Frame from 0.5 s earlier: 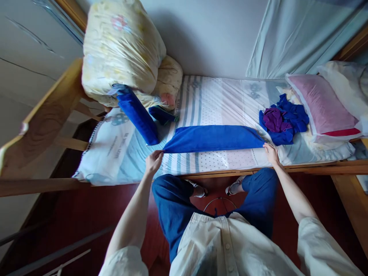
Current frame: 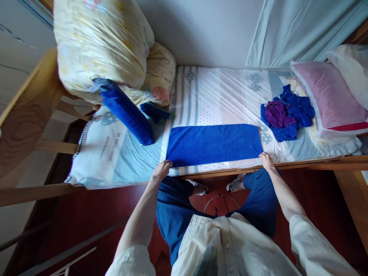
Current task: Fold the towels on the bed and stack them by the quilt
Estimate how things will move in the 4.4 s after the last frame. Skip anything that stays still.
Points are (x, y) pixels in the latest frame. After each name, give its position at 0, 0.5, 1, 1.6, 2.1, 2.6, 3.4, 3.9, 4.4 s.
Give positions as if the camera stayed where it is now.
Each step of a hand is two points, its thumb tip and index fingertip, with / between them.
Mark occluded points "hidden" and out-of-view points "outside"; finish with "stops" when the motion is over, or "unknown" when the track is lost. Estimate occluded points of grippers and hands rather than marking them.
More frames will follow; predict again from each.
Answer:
left hand: (169, 165)/(173, 166) (188, 156)/(189, 152) (199, 157)/(197, 148) (198, 157)/(197, 148) (199, 157)/(197, 148) (198, 156)/(198, 148) (207, 149)/(209, 144) (168, 150)/(172, 146) (172, 129)/(174, 128)

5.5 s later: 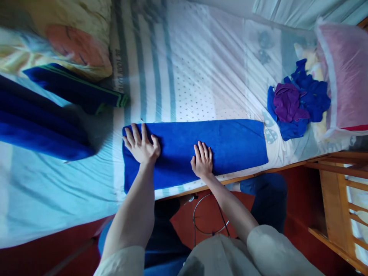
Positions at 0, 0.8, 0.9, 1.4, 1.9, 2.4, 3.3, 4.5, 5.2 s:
blue towel: (197, 152) (197, 152) (197, 152) (192, 154) (199, 152) (199, 152) (199, 152) (206, 149) (232, 164)
left hand: (157, 135)/(146, 123) (158, 135)/(145, 121) (158, 135)/(145, 121) (156, 135)/(144, 121) (155, 135)/(143, 121) (155, 135)/(143, 123) (211, 185)/(216, 176) (210, 122)/(209, 119) (221, 123)/(222, 122)
right hand: (193, 156)/(193, 144) (228, 131)/(230, 119) (236, 129)/(238, 119) (263, 118)/(263, 118) (238, 130)/(240, 120) (251, 126)/(256, 117) (216, 184)/(212, 178) (213, 171)/(212, 174) (244, 194)/(238, 196)

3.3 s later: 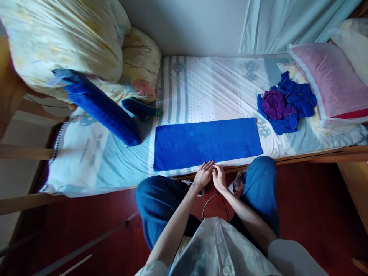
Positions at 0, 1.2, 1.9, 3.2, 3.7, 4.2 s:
blue towel: (208, 143) (208, 142) (220, 143) (232, 169) (226, 202) (215, 133)
left hand: (211, 170)/(216, 165) (211, 123)/(211, 122) (211, 115)/(212, 115) (163, 154)/(158, 134) (156, 191)/(153, 172) (169, 103)/(159, 101)
right hand: (214, 168)/(211, 164) (212, 158)/(212, 161) (231, 167)/(229, 172) (304, 156)/(296, 137) (293, 183)/(284, 161) (254, 105)/(258, 97)

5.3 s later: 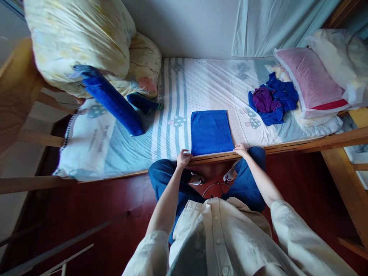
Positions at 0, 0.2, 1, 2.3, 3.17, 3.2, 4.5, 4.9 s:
left hand: (192, 156)/(189, 152) (193, 158)/(188, 155) (195, 137)/(188, 138) (190, 114)/(185, 112) (195, 110)/(191, 109) (196, 111)/(192, 109) (194, 157)/(193, 149) (192, 152)/(192, 149)
right hand: (231, 151)/(234, 147) (231, 152)/(236, 149) (225, 134)/(232, 133) (222, 111)/(228, 111) (219, 108)/(220, 108) (218, 109)/(218, 108) (231, 148)/(230, 142) (232, 148)/(232, 145)

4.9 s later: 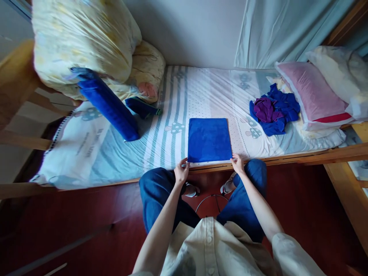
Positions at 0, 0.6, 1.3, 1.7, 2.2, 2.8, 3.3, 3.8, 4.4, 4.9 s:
left hand: (188, 162)/(188, 158) (186, 164)/(188, 163) (188, 156)/(188, 156) (186, 157)/(186, 157) (187, 160)/(186, 162) (186, 159)/(186, 162) (185, 159)/(186, 161) (186, 158)/(185, 159) (193, 167)/(197, 158) (191, 162)/(197, 157)
right hand: (231, 158)/(231, 155) (230, 159)/(229, 159) (229, 154)/(228, 153) (229, 153)/(229, 154) (229, 153)/(230, 158) (230, 154)/(229, 157) (230, 153)/(229, 156) (230, 153)/(229, 155) (226, 161)/(222, 154) (229, 159)/(222, 155)

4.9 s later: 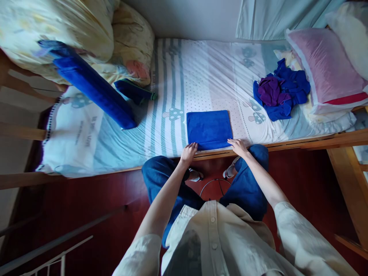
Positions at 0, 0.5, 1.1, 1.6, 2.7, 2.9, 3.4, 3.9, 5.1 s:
left hand: (193, 149)/(198, 144) (189, 153)/(195, 149) (187, 144)/(188, 145) (187, 146)/(187, 147) (188, 146)/(187, 147) (188, 146)/(187, 147) (187, 147)/(187, 144) (197, 152)/(199, 142) (189, 149)/(190, 143)
right hand: (232, 145)/(225, 141) (231, 146)/(227, 144) (229, 137)/(232, 142) (229, 137)/(233, 143) (229, 138)/(232, 143) (229, 138)/(232, 143) (232, 137)/(231, 138) (226, 147)/(222, 141) (228, 142)/(228, 140)

